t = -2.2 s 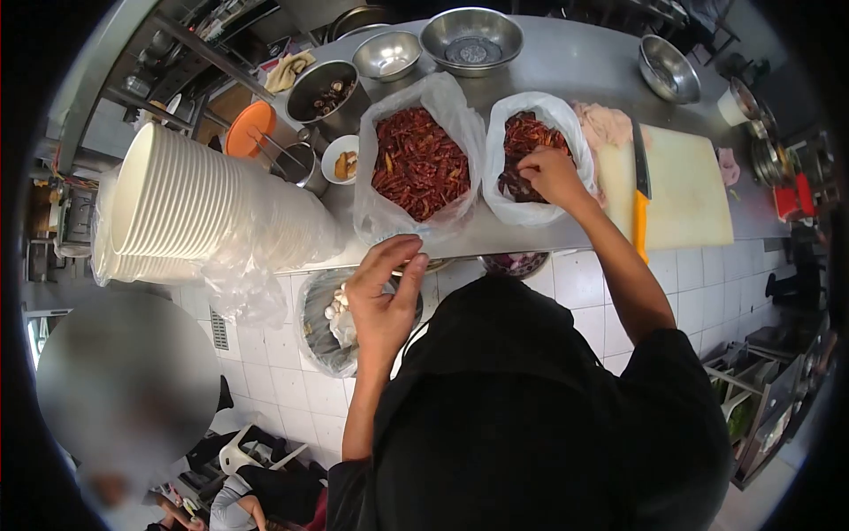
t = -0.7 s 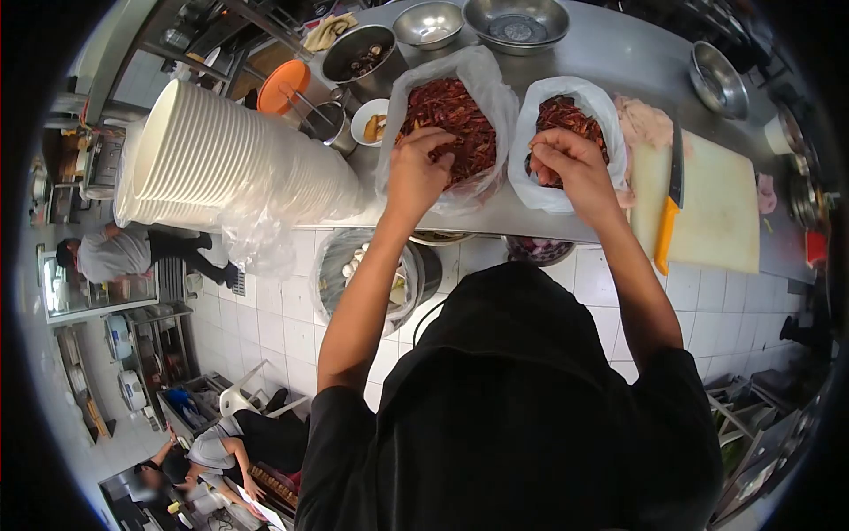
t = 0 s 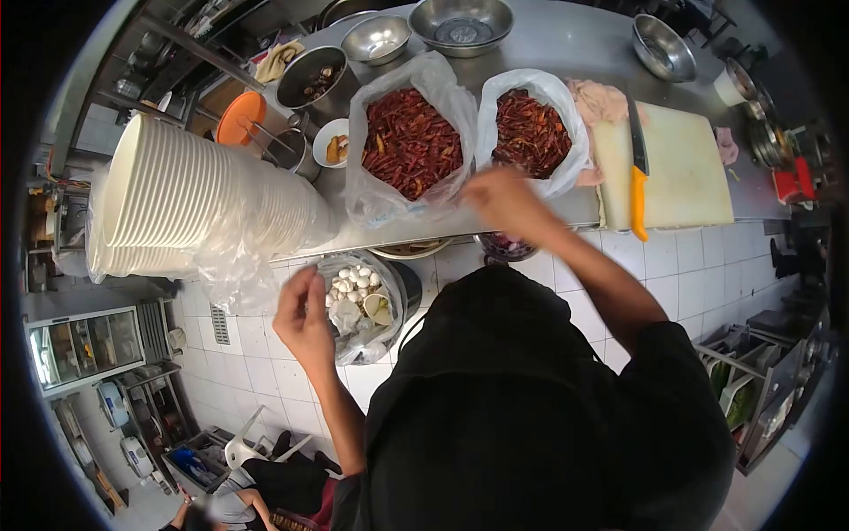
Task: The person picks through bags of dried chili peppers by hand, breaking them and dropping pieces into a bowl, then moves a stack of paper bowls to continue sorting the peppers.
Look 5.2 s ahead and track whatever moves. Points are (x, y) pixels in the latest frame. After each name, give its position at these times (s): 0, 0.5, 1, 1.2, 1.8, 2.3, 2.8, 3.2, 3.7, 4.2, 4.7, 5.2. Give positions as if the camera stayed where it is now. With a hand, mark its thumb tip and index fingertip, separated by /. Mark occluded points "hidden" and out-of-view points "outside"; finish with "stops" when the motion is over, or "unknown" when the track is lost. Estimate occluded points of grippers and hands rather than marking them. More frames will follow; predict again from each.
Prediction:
dried red chili pepper: hidden hidden (538, 160) (530, 160) (501, 172) (396, 160) hidden hidden hidden hidden hidden hidden
dried red chili pepper: hidden hidden hidden hidden hidden hidden hidden hidden hidden (510, 142) (477, 177) hidden
left hand: (320, 284)/(314, 273) (375, 258)/(371, 246) (518, 183)/(518, 155) (522, 171)/(524, 149) (495, 170)/(500, 172) (404, 158)/(400, 146) (307, 246)/(299, 233) (337, 301)/(333, 291) (384, 265)/(376, 253) (506, 154)/(500, 139) (474, 185)/(476, 175) (390, 151)/(385, 132)
right hand: (474, 202)/(466, 197) (540, 158)/(545, 157) (551, 160)/(548, 159) (547, 160)/(541, 160) (508, 170)/(500, 171) (504, 164)/(499, 161) (383, 305)/(377, 305) (544, 139)/(537, 134) (532, 125)/(532, 125) (531, 142)/(527, 135) (492, 173)/(486, 171) (462, 195)/(458, 193)

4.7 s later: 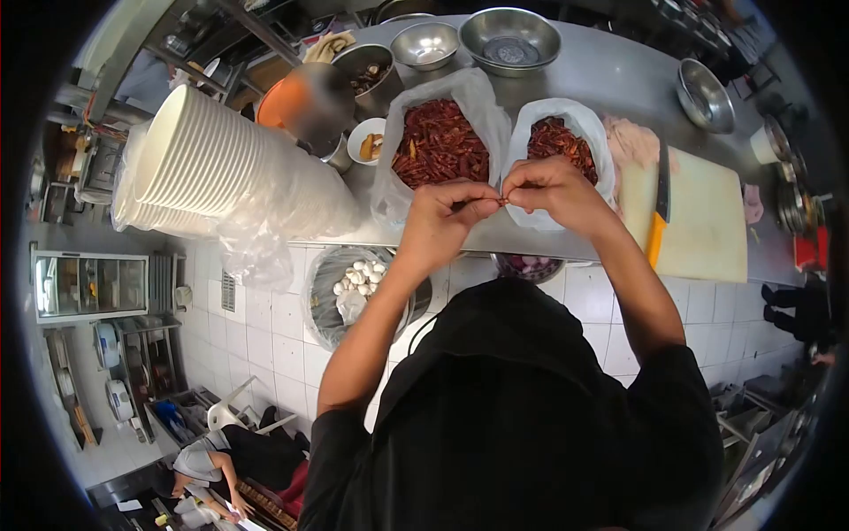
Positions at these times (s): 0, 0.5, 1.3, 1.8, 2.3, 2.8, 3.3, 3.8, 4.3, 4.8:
dried red chili pepper: hidden hidden hidden hidden (567, 160) (559, 164) (484, 175) hidden hidden hidden
left hand: (492, 208)/(495, 198) (419, 162)/(416, 144) (397, 275)/(395, 263) (448, 250)/(444, 237) (546, 186)/(544, 165) (554, 172)/(554, 163) (483, 182)/(484, 174) (376, 142)/(374, 126) (363, 262)/(363, 252) (502, 216)/(505, 197)
right hand: (511, 199)/(506, 196) (480, 215)/(476, 212) (565, 164)/(561, 158) (564, 164)/(562, 159) (581, 164)/(577, 161) (573, 167)/(569, 161) (532, 177)/(525, 172) (357, 280)/(359, 277) (566, 194)/(573, 194) (577, 184)/(575, 183)

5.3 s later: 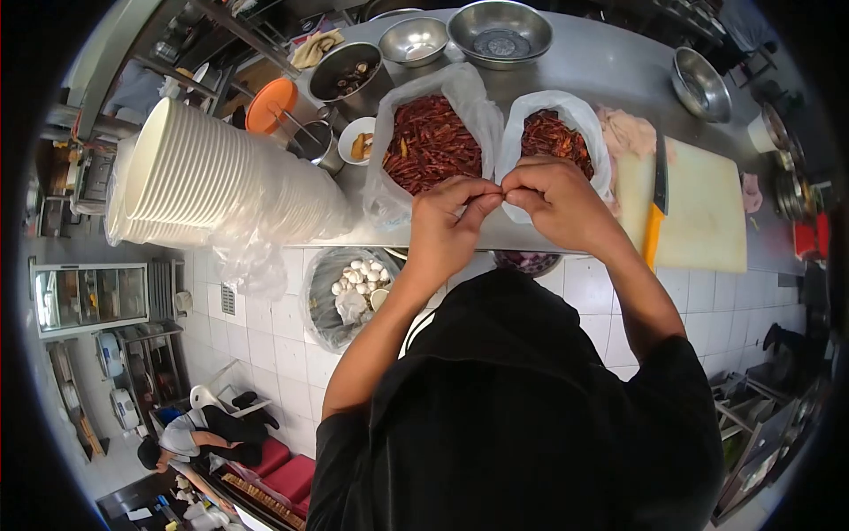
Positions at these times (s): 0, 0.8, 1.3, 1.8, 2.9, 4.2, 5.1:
large steel strainer bowl: (500, 33) (500, 33) (500, 33) (500, 33) (500, 33) (500, 33) (486, 23)
dried red chili pepper: hidden hidden hidden (524, 154) (473, 198) hidden hidden
left hand: (495, 200)/(495, 190) (365, 147)/(359, 129) (362, 255)/(359, 244) (460, 206)/(457, 186) (463, 201)/(464, 189) (245, 317)/(236, 306) (348, 254)/(343, 241)
right hand: (516, 195)/(510, 192) (368, 294)/(372, 286) (540, 160)/(546, 161) (528, 154)/(528, 154) (484, 191)/(474, 193) (348, 318)/(332, 302) (512, 62)/(513, 61)

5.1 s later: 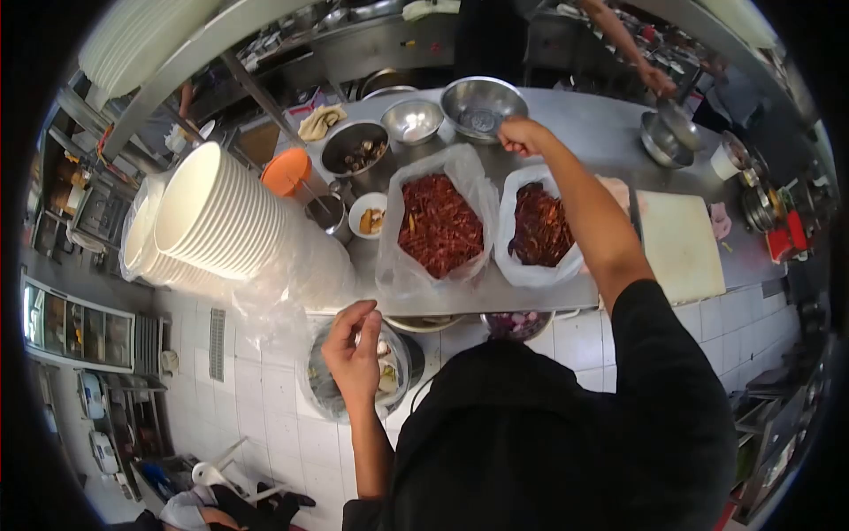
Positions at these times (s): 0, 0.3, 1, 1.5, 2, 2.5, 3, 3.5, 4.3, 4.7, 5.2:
white paper bowl: (188, 196) (188, 196) (188, 196) (188, 196) (188, 196) (188, 196) (188, 196) (188, 196) (187, 198) (195, 193) (93, 170)
large steel strainer bowl: (483, 108) (487, 107) (490, 107) (432, 35) (432, 35) (432, 35) (432, 35) (432, 35) (432, 35) (432, 35) hidden
left hand: (378, 312)/(374, 301) (384, 316)/(380, 306) (381, 326)/(379, 316) (408, 306)/(406, 295) (413, 316)/(409, 305) (442, 300)/(441, 289) (451, 302)/(448, 291) (456, 288)/(453, 274) (158, 214)/(147, 216) (175, 187)/(170, 181) (63, 186)/(68, 186)
right hand: (503, 141)/(505, 141) (511, 141)/(512, 132) (507, 141)/(506, 140) (553, 202)/(551, 195) (540, 194)/(536, 188) (549, 195)/(542, 190) (549, 201)/(547, 201) (569, 209)/(567, 211) (530, 199)/(527, 185) (528, 218)/(524, 201) (539, 211)/(533, 196)

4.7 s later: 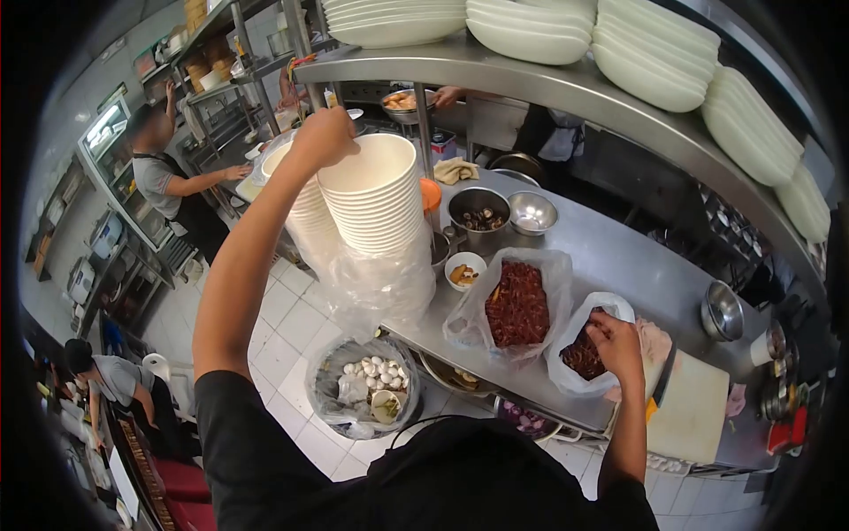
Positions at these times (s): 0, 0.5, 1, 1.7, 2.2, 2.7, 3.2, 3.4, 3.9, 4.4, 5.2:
white paper bowl: (367, 166) (313, 81) (198, 174) (203, 204) (207, 205) hidden hidden hidden hidden hidden hidden
dried red chili pepper: hidden hidden hidden hidden hidden hidden hidden hidden hidden (608, 339) (572, 353)
left hand: (350, 148)/(347, 140) (268, 65)/(267, 68) (171, 195)/(169, 196) (191, 211)/(189, 214) (180, 205)/(180, 206) (150, 148)/(148, 148) (400, 329)/(402, 321) (474, 346)/(476, 341) (570, 351)/(570, 345) (599, 343)/(599, 332) (566, 357)/(568, 351)
right hand: (592, 330)/(595, 317) (601, 329)/(602, 317) (614, 324)/(612, 314) (589, 343)/(592, 334) (593, 366)/(598, 356) (559, 325)/(561, 317) (610, 332)/(607, 328) (612, 342)/(608, 338) (600, 339)/(599, 336) (617, 347)/(619, 341) (587, 353)/(586, 349)

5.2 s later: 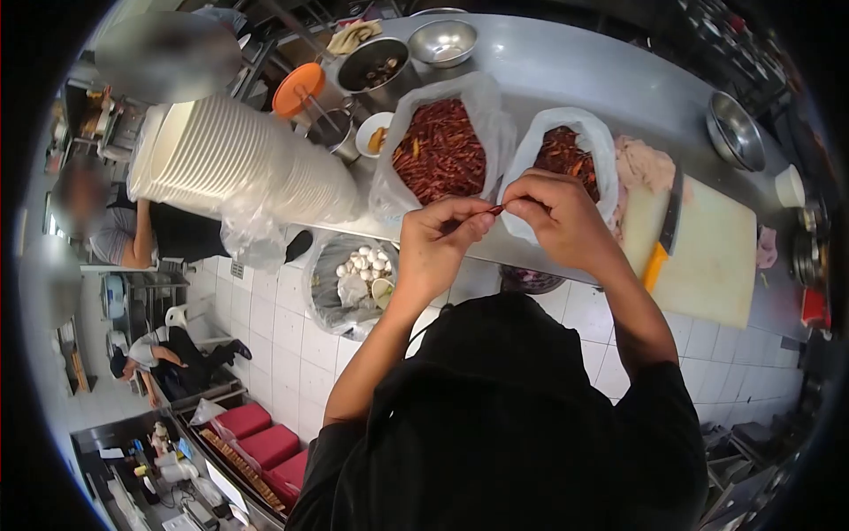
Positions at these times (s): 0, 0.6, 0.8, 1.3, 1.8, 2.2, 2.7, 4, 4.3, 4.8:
dried red chili pepper: (494, 211) (321, 320) (269, 355) (380, 245) (440, 152) hidden hidden hidden hidden hidden
dried red chili pepper: hidden hidden hidden hidden hidden hidden hidden hidden (586, 158) (553, 195)
left hand: (486, 217)/(490, 208) (315, 324)/(317, 318) (264, 355)/(263, 346) (371, 253)/(372, 238) (444, 153)/(442, 147) (439, 155)/(433, 144) (477, 201)/(476, 189) (447, 182)/(435, 164) (479, 200)/(476, 182) (548, 196)/(545, 184)
right hand: (515, 207)/(512, 201) (341, 294)/(342, 298) (313, 298)/(313, 294) (471, 290)/(474, 269) (575, 248)/(579, 232) (582, 200)/(578, 192) (570, 173)/(570, 169) (591, 164)/(583, 156) (593, 165)/(588, 159) (566, 197)/(556, 191)

